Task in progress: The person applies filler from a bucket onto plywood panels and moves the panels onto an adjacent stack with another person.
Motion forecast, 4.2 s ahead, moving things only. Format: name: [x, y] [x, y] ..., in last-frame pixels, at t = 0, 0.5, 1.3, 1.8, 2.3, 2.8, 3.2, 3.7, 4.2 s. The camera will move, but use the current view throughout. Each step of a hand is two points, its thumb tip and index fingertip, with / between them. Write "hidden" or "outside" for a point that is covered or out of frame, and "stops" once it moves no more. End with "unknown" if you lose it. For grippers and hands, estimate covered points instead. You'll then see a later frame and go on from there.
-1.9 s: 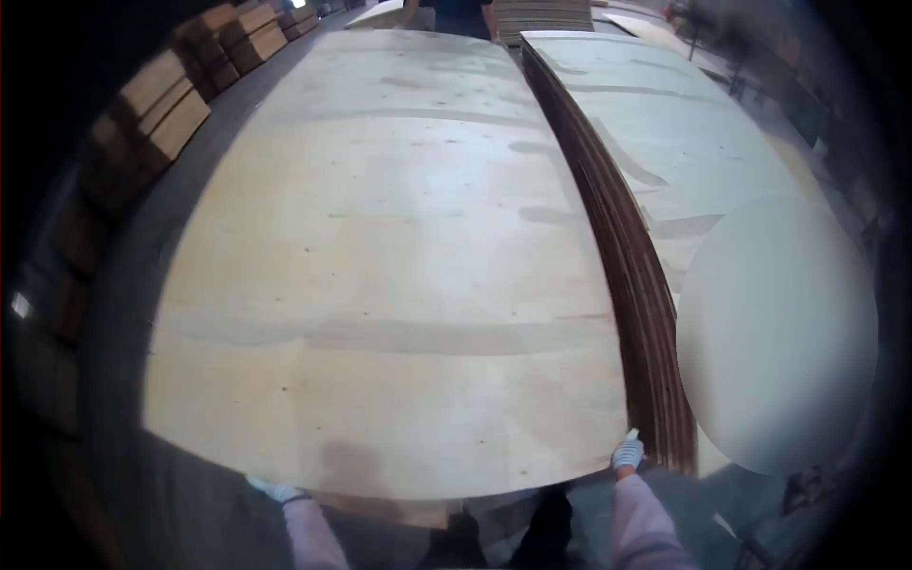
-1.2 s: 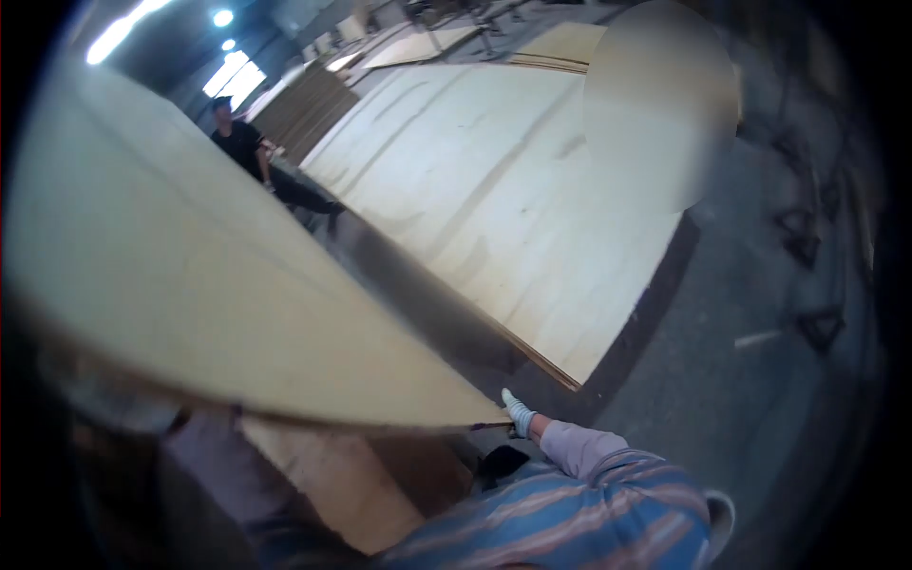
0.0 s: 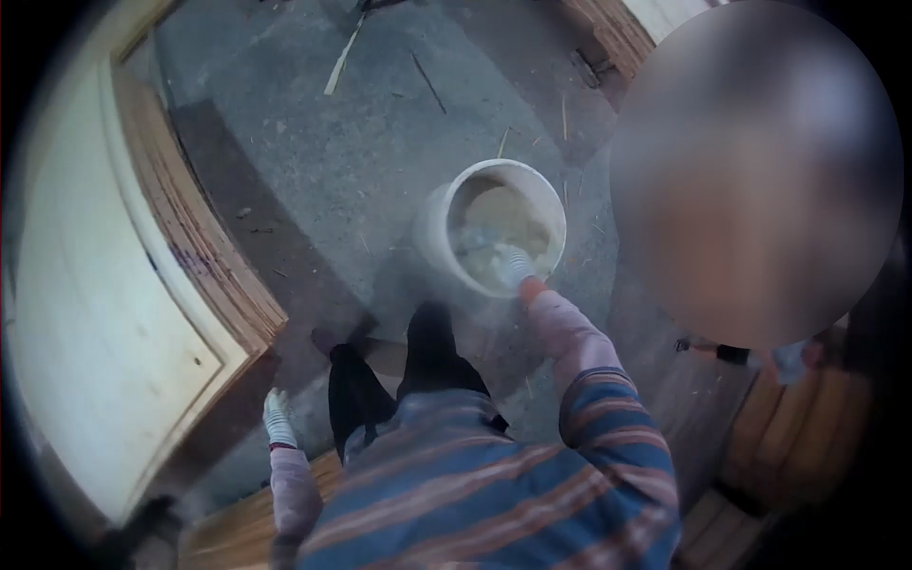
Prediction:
putty scraper with a lump of filler: [489, 245] [472, 218] [438, 213] [52, 422] [54, 306] [100, 428] [115, 466] [122, 479] [58, 448]
left hand: [281, 392]/[282, 386] [338, 422]/[336, 423] [280, 469]/[282, 467] [140, 467]/[134, 466] [106, 447]/[99, 447] [106, 445]/[100, 445] [106, 470]/[100, 467] [106, 476]/[100, 473] [94, 486]/[91, 487]
right hand: [494, 256]/[493, 253] [479, 211]/[478, 207] [407, 199]/[404, 201] [51, 424]/[49, 419] [51, 309]/[51, 301] [101, 430]/[98, 426] [113, 465]/[113, 459] [123, 481]/[122, 475] [56, 447]/[55, 444]

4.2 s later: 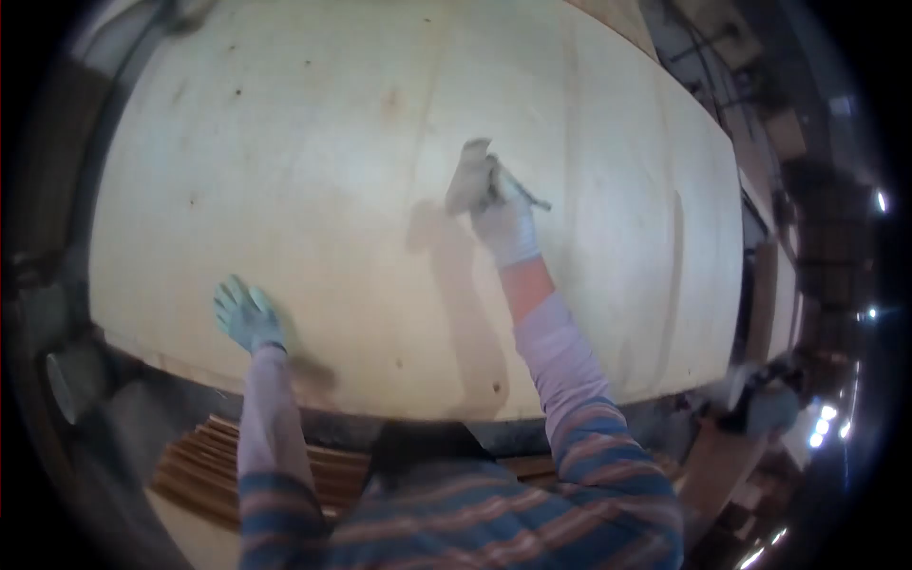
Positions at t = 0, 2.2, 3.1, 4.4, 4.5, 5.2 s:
putty scraper with a lump of filler: [492, 175] [156, 89] [74, 299] [147, 546] [169, 546] [190, 536]
left hand: [254, 293]/[227, 279] [91, 262]/[96, 268] [88, 343]/[95, 346] [166, 528]/[183, 543] [189, 531]/[204, 547] [278, 566]/outside
right hand: [501, 168]/[490, 157] [149, 87]/[158, 82] [71, 296]/[77, 292] [145, 549]/[156, 552] [169, 547]/[175, 547] [195, 539]/[200, 540]

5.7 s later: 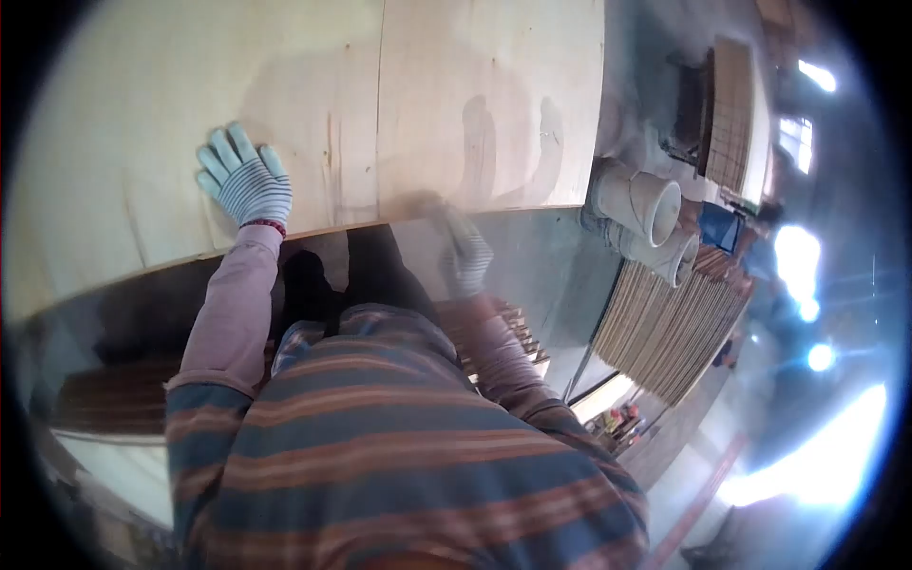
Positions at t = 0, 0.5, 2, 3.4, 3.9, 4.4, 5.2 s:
putty scraper with a lump of filler: [439, 214] outside [331, 242] [142, 165] [53, 303] hidden [26, 333]
left hand: [264, 144]/[241, 117] [180, 59]/[157, 52] [89, 198]/[72, 186] unknown
right hand: [453, 221]/[451, 205] outside [333, 240]/[332, 225] [135, 160]/[143, 146] [64, 315]/[52, 297] unknown

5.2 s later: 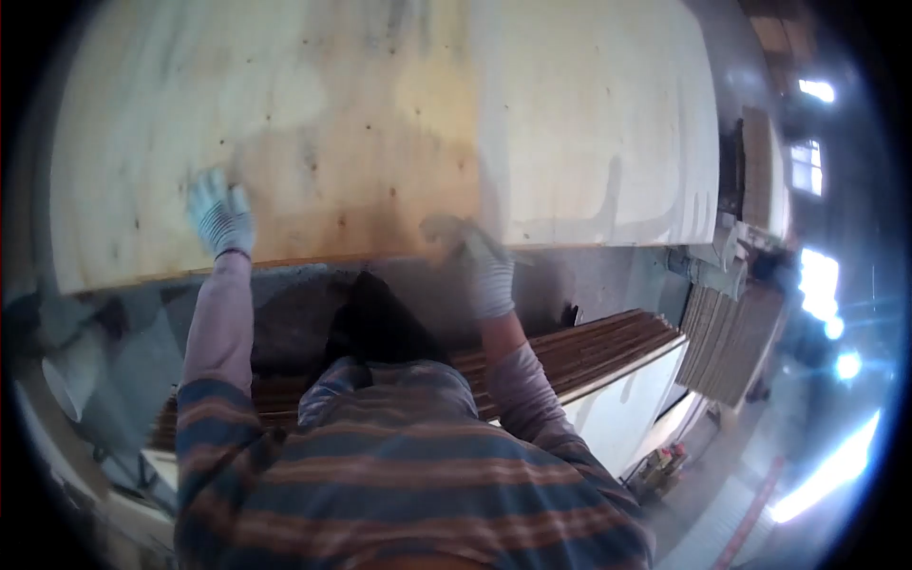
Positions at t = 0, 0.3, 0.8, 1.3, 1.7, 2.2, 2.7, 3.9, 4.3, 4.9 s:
plywood panel with orange and grey streaks: [399, 78] [399, 78] [399, 78] [399, 78] [399, 78] [399, 78] [399, 78] [399, 78] [105, 164] [154, 140]
putty scraper with a lump of filler: [459, 237] [396, 147] [205, 283] outside [80, 223] [109, 243] [103, 330] hidden hidden hidden
left hand: [239, 188]/[220, 167] [210, 202]/[187, 187] [127, 215]/[124, 195] [50, 220]/[41, 222] [49, 220]/[42, 224] [48, 212]/[51, 212] [69, 207]/[70, 202] [80, 269]/[85, 261] [74, 262]/[79, 257] [85, 275]/[93, 289]
right hand: [463, 232]/[459, 219] [403, 152]/[401, 143] [203, 283]/[201, 255] outside [81, 224]/[79, 216] [106, 239]/[115, 226] [101, 327]/[107, 317] [72, 411]/[76, 408] [92, 376]/[95, 368] [88, 308]/[87, 299]

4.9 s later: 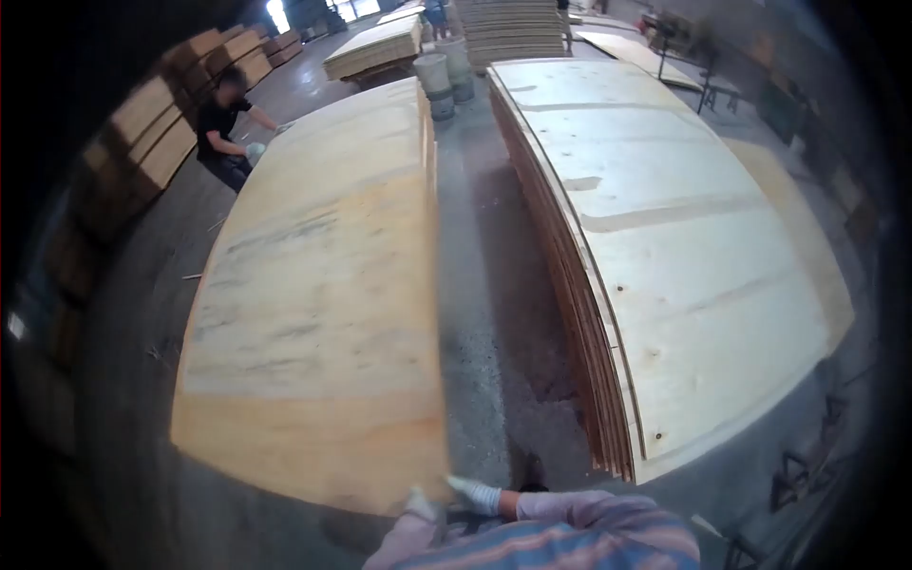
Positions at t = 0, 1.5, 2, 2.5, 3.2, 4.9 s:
plywood panel with orange and grey streaks: [321, 235] [346, 342] [305, 289] [350, 240] [369, 214] [614, 254]
left hand: [422, 478]/[441, 473] [426, 514]/[425, 516] [260, 457]/[275, 447] [289, 454]/[310, 445] [350, 394]/[369, 390] [616, 443]/[615, 457]
right hand: [452, 475]/[448, 485] [495, 424]/[494, 429] [499, 414]/[508, 429] [590, 372]/[605, 392] [568, 432]/[556, 440] outside

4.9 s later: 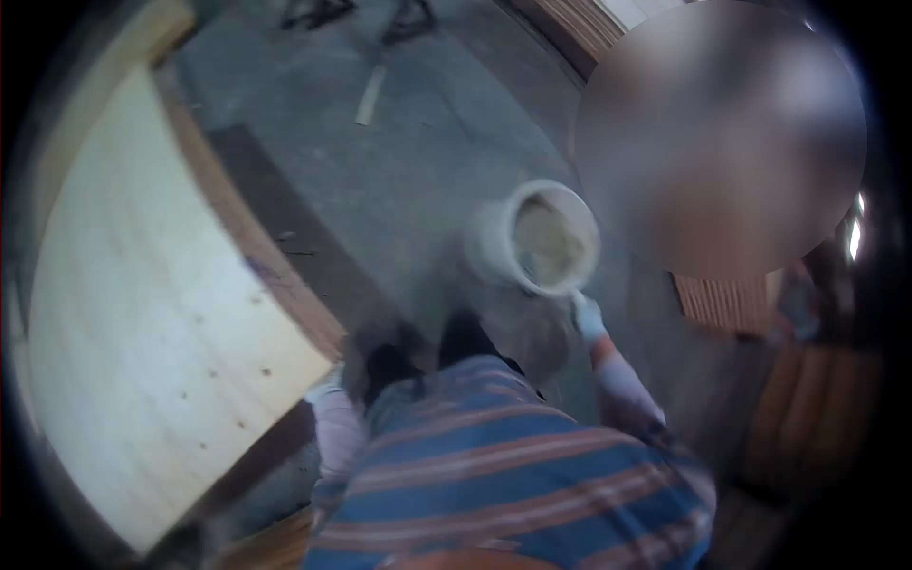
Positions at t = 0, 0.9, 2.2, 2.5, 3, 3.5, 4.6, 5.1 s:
putty scraper with a lump of filler: hidden [523, 251] [274, 428] [184, 430] [198, 478] [87, 355] [148, 452] [167, 523]
left hand: [292, 375]/[306, 352] [404, 441]/[394, 449] [198, 435]/[182, 433] [164, 470]/[154, 467] [163, 471]/[153, 471] [128, 454]/[121, 455] [146, 503]/[139, 502] [140, 509]/[133, 502]
right hand: [574, 291]/[565, 290] [531, 271]/[527, 266] [275, 430]/[270, 422] [180, 430]/[177, 419] [202, 479]/[194, 474] [85, 353]/[86, 353] [152, 460]/[150, 451] [162, 520]/[162, 515]

